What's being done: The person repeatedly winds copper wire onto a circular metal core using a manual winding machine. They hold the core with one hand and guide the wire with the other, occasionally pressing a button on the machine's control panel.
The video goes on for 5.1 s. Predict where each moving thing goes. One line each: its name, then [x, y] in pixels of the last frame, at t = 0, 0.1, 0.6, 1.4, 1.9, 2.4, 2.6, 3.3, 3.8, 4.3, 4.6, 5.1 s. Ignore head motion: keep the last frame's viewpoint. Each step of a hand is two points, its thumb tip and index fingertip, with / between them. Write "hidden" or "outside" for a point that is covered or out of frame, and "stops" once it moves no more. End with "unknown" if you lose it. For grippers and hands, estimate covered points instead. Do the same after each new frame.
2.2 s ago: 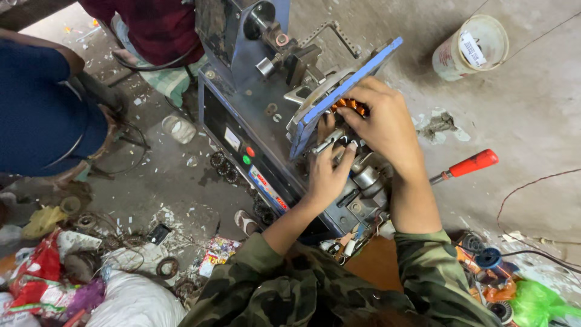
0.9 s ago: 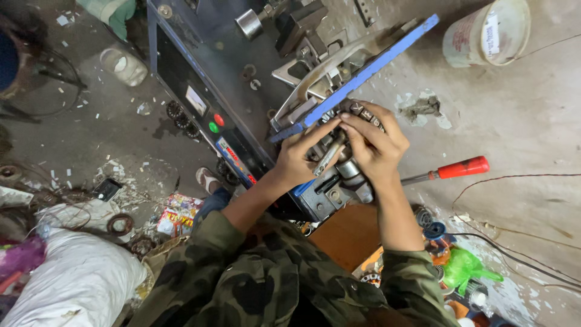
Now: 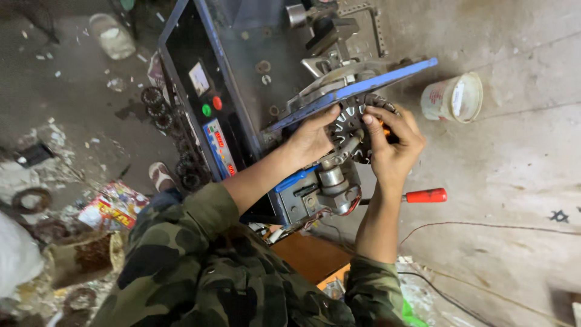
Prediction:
circular metal stator core with copper windings: [361, 127] [363, 127] [361, 128] [367, 122] [359, 117] [358, 121] [358, 124] [363, 119] [362, 119] [353, 117] stops
left hand: [335, 108]/[352, 105] [338, 106]/[353, 105] [337, 106]/[350, 102] [341, 103]/[356, 99] [202, 153]/[192, 129] [202, 158]/[200, 126] [230, 145]/[234, 134] [347, 102]/[352, 88] [342, 106]/[346, 95] [340, 105]/[346, 99] [328, 110]/[337, 106] [333, 109]/[336, 104]
right hand: [365, 116]/[374, 106] [366, 115]/[374, 105] [365, 106]/[371, 99] [364, 97]/[372, 92] [362, 103]/[365, 90] [363, 96]/[370, 90] [361, 101]/[369, 89] [356, 97]/[366, 85] [356, 99]/[366, 84] [353, 95]/[361, 79] [356, 100]/[367, 87] [358, 101]/[367, 85]

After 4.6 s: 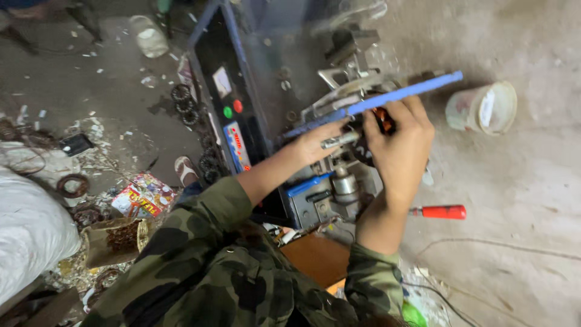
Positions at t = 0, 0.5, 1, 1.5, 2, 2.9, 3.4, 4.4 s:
circular metal stator core with copper windings: [370, 133] [370, 133] [372, 129] [376, 134] [375, 133] [373, 133] [374, 133] [361, 124]
left hand: [346, 120]/[356, 116] [351, 119]/[355, 114] [359, 111]/[364, 104] [352, 122]/[359, 110] [353, 116]/[360, 108] [357, 120]/[363, 109] [355, 117]/[359, 107] [347, 112]/[358, 101]

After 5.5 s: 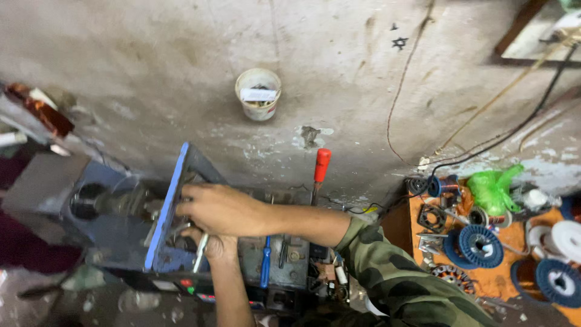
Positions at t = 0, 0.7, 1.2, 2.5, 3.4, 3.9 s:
circular metal stator core with copper windings: [189, 223] [221, 194] [217, 195] stops
left hand: [182, 237]/[194, 197] [211, 193]/[212, 182] [212, 193]/[211, 181] [206, 193]/[204, 182] stops
right hand: [191, 224]/[176, 215] [184, 208]/[171, 201] [181, 207]/[171, 196] [183, 206]/[172, 196] [183, 205]/[172, 196] [180, 207]/[167, 199]

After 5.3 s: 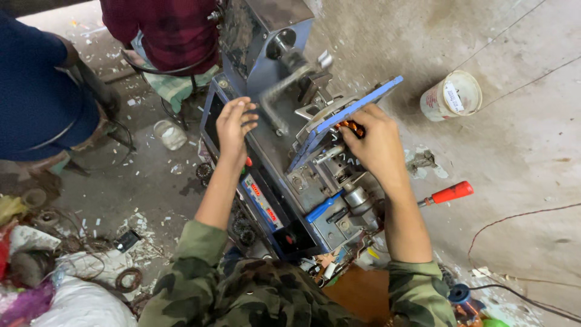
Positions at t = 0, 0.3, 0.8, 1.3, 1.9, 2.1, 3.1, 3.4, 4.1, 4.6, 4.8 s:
circular metal stator core with copper windings: [350, 141] [347, 142] [348, 148] [349, 148] [353, 143] [354, 143] [359, 156] [364, 155] [368, 146] [371, 144] [371, 143]
perforated metal winding arm: [271, 97] [295, 97] [277, 88] [272, 89] stops
left hand: [242, 104]/[248, 100] [274, 90]/[282, 87] [282, 106]/[269, 59] [312, 175]/[317, 164] [347, 167]/[332, 135] [351, 159]/[337, 134] [345, 172]/[341, 148] [332, 167]/[334, 149] [342, 134]/[355, 128] [347, 130]/[357, 125] [348, 130]/[358, 124]
right hand: [344, 130]/[343, 115] [344, 132]/[342, 117] [344, 137]/[345, 121] [346, 134]/[346, 118] [347, 132]/[347, 115] [350, 132]/[353, 115] [348, 152]/[350, 143] [360, 149]/[364, 138] [366, 129]/[368, 118] [365, 127]/[368, 115] [364, 125]/[367, 113]

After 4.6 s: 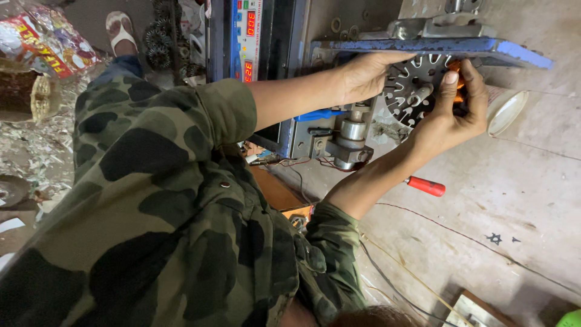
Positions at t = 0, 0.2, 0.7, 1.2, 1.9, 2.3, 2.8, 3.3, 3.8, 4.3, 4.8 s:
circular metal stator core with copper windings: [421, 91] [421, 89] [432, 92] [429, 92] [434, 92] [427, 90] [427, 89] [425, 86] [425, 76] [422, 76] [418, 75]
left hand: [410, 53]/[422, 57] [410, 53]/[421, 57] [410, 54]/[425, 60] [264, 3]/outside outside [390, 63]/[399, 59] [414, 63]/[424, 50] [408, 60]/[417, 50] [413, 52]/[426, 40] [411, 47]/[426, 34] [410, 51]/[422, 33]
right hand: [451, 72]/[468, 63] [452, 69]/[469, 60] [458, 63]/[470, 58] [441, 73]/[460, 63] [448, 65]/[467, 62] [451, 61]/[473, 57] [453, 62]/[474, 55] [450, 59]/[471, 53] [441, 58]/[461, 50] [440, 58]/[461, 51] [435, 66]/[456, 49]

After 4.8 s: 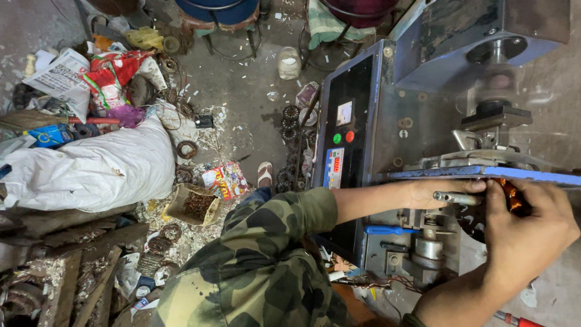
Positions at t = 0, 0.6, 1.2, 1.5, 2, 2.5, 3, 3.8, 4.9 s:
circular metal stator core with copper windings: [488, 207] [489, 210] [495, 222] [495, 219] [496, 210] [493, 206] [492, 219] [493, 217] [496, 223]
left hand: [475, 186]/[489, 172] [473, 196]/[486, 174] [474, 193]/[484, 188] [481, 196]/[490, 194] [488, 180]/[503, 179] [483, 181]/[496, 170] [475, 197]/[487, 191] [476, 192]/[485, 184] unknown
right hand: [497, 198]/[512, 184] [498, 199]/[515, 187] [502, 196]/[521, 189] [503, 195]/[522, 190] [499, 189]/[517, 182] [499, 190]/[517, 182] [501, 197]/[521, 190] [499, 193]/[520, 187] [508, 216]/[523, 207]

